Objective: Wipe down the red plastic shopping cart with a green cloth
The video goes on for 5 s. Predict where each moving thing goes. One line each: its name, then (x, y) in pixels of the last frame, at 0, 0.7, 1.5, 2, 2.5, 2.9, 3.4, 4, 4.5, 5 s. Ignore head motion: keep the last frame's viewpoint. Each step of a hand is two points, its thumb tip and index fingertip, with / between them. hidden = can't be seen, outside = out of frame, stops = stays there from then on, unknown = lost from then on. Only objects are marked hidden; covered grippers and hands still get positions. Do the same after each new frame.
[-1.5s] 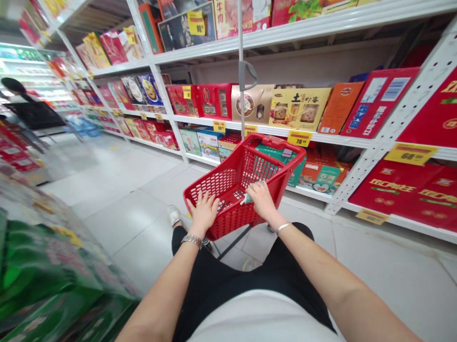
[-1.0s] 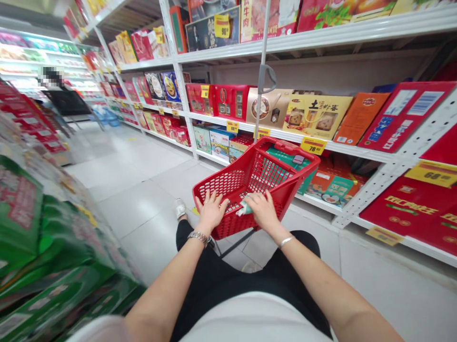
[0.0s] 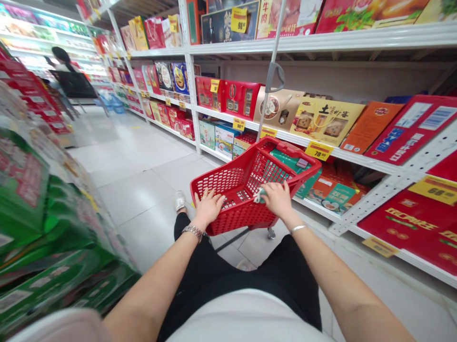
red plastic shopping cart: (250, 186) (247, 187) (243, 190) (239, 190) (234, 188) (229, 183) (229, 179) (238, 183) (241, 184) (231, 182)
green cloth: (261, 195) (234, 207) (276, 184) (240, 201) (281, 173) (268, 173) (264, 177) (274, 167) (285, 171) (273, 195)
left hand: (223, 197)/(222, 196) (223, 199)/(221, 198) (217, 201)/(214, 202) (210, 199)/(209, 202) (200, 192)/(200, 195) (214, 178)/(213, 174) (251, 177)/(256, 173) (233, 177)/(235, 193) (223, 167)/(228, 180) (260, 191)/(260, 171)
right hand: (263, 194)/(260, 187) (230, 212)/(235, 205) (270, 187)/(272, 185) (239, 207)/(240, 200) (283, 178)/(284, 172) (267, 178)/(272, 174) (265, 191)/(262, 179) (280, 181)/(275, 167) (283, 179)/(282, 170) (275, 200)/(275, 194)

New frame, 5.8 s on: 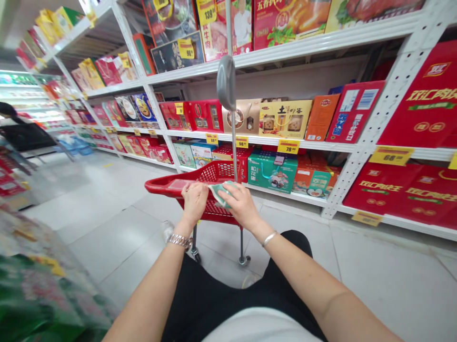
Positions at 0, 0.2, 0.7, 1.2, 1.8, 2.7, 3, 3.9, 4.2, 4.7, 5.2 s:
red plastic shopping cart: (210, 195) (209, 196) (212, 202) (209, 207) (212, 203) (220, 209) (223, 210) (221, 210) (222, 210) (216, 207) (211, 209)
green cloth: (221, 195) (238, 194) (220, 212) (241, 204) (248, 202) (220, 226) (252, 235) (221, 232) (268, 234) (249, 237) (240, 254)
left hand: (205, 185)/(213, 195) (185, 191)/(197, 202) (168, 205)/(177, 215) (165, 210)/(164, 218) (186, 216)/(188, 211) (209, 211)/(207, 220) (211, 213)/(208, 221) (210, 214)/(209, 223) (210, 212)/(208, 222) (228, 214)/(229, 219) (214, 221)/(217, 228)
right hand: (225, 204)/(218, 194) (240, 199)/(238, 192) (213, 216)/(214, 206) (238, 211)/(238, 204) (246, 204)/(249, 202) (215, 234)/(224, 224) (245, 239)/(251, 230) (217, 243)/(222, 226) (264, 240)/(265, 232) (247, 241)/(252, 235) (239, 262)/(238, 248)

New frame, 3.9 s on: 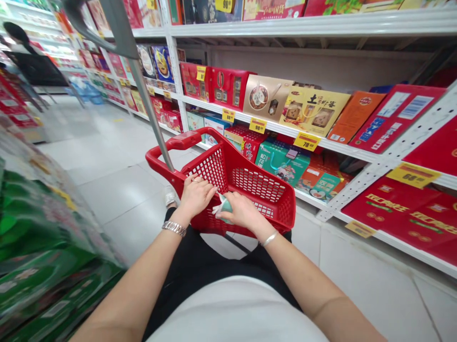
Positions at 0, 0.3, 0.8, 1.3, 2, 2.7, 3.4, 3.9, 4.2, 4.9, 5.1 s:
red plastic shopping cart: (227, 186) (227, 187) (222, 183) (216, 183) (214, 188) (222, 186) (225, 186) (224, 183) (226, 186) (232, 186) (232, 187)
green cloth: (224, 207) (267, 219) (248, 217) (236, 230) (214, 240) (246, 231) (252, 232) (216, 234) (213, 238) (249, 196) (236, 202)
left hand: (216, 188)/(213, 196) (217, 186)/(212, 195) (232, 192)/(231, 197) (218, 195)/(219, 203) (205, 199)/(203, 199) (225, 211)/(221, 214) (219, 214)/(221, 213) (197, 194)/(200, 192) (207, 210)/(206, 211) (210, 205)/(212, 202) (210, 206)/(208, 200)
right hand: (218, 215)/(225, 201) (261, 223)/(264, 216) (245, 221)/(251, 217) (234, 237)/(235, 224) (212, 252)/(215, 236) (241, 240)/(244, 228) (245, 243)/(248, 231) (212, 244)/(219, 229) (211, 254)/(213, 235) (242, 203)/(248, 194) (230, 209)/(237, 199)

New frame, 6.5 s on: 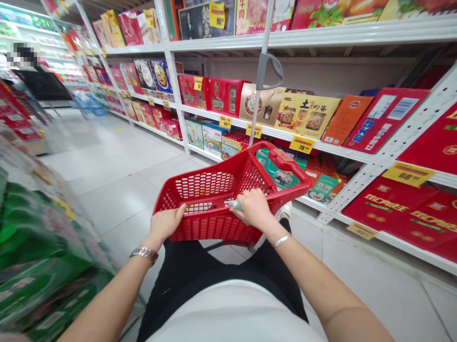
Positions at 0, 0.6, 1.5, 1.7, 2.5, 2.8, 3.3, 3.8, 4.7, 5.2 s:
red plastic shopping cart: (227, 198) (229, 196) (227, 189) (223, 186) (230, 187) (229, 184) (218, 188) (216, 185) (216, 187) (223, 187)
green cloth: (238, 207) (255, 204) (262, 196) (254, 207) (302, 170) (283, 167) (249, 179) (257, 172) (259, 198) (244, 194)
left hand: (183, 208)/(179, 217) (186, 208)/(184, 213) (215, 189)/(219, 183) (233, 192)/(242, 185) (222, 190)/(230, 190) (228, 192)/(234, 199) (185, 190)/(187, 200) (178, 176)/(185, 181) (226, 199)/(225, 175) (199, 190)/(211, 189)
right hand: (231, 208)/(240, 204) (254, 205)/(254, 202) (264, 200)/(261, 194) (258, 209)/(247, 201) (307, 168)/(303, 163) (279, 163)/(277, 164) (248, 186)/(242, 177) (258, 170)/(258, 177) (263, 192)/(264, 190) (238, 191)/(235, 185)

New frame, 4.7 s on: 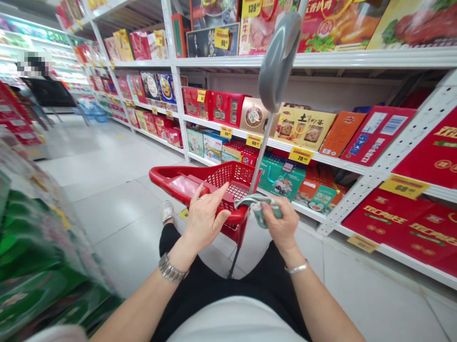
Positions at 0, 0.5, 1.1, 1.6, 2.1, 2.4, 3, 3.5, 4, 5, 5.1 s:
green cloth: (262, 209) (246, 205) (218, 209) (262, 207) (271, 211) (258, 220) (229, 216) (254, 229) (244, 231) (248, 236) (244, 232)
left hand: (230, 210)/(229, 185) (204, 200)/(214, 199) (189, 196)/(189, 199) (173, 187)/(174, 190) (196, 202)/(199, 192) (219, 196)/(218, 188) (206, 189)/(206, 193) (202, 186)/(202, 190) (216, 193)/(214, 198) (225, 203)/(226, 208) (224, 203)/(226, 209)
right hand: (266, 203)/(267, 201) (240, 201)/(237, 195) (218, 223)/(215, 206) (262, 215)/(258, 205) (269, 219)/(269, 210) (254, 227)/(257, 216) (227, 223)/(231, 214) (254, 238)/(253, 224) (242, 238)/(244, 224) (244, 245)/(245, 231) (239, 242)/(241, 229)

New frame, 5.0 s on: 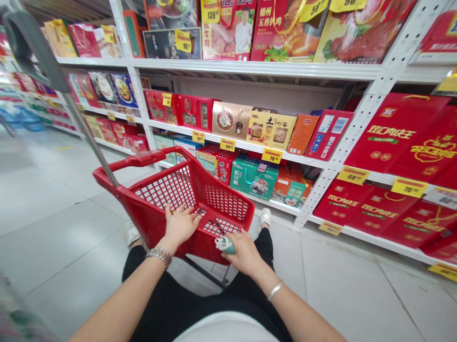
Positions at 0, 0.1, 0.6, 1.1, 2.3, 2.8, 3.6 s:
red plastic shopping cart: (186, 204) (184, 205) (180, 201) (176, 200) (187, 206) (197, 204) (206, 208)
green cloth: (226, 245) (221, 243) (198, 238) (199, 247) (194, 263) (220, 246) (231, 219)
left hand: (198, 215)/(200, 220) (198, 215)/(200, 220) (186, 212)/(189, 213) (197, 218)/(195, 214) (185, 232)/(179, 220) (188, 236)/(186, 225) (187, 238)/(185, 228)
right hand: (222, 256)/(222, 240) (216, 254)/(218, 239) (198, 249)/(201, 238) (199, 258)/(200, 241) (207, 266)/(192, 253) (228, 242)/(216, 245) (233, 217)/(226, 218)

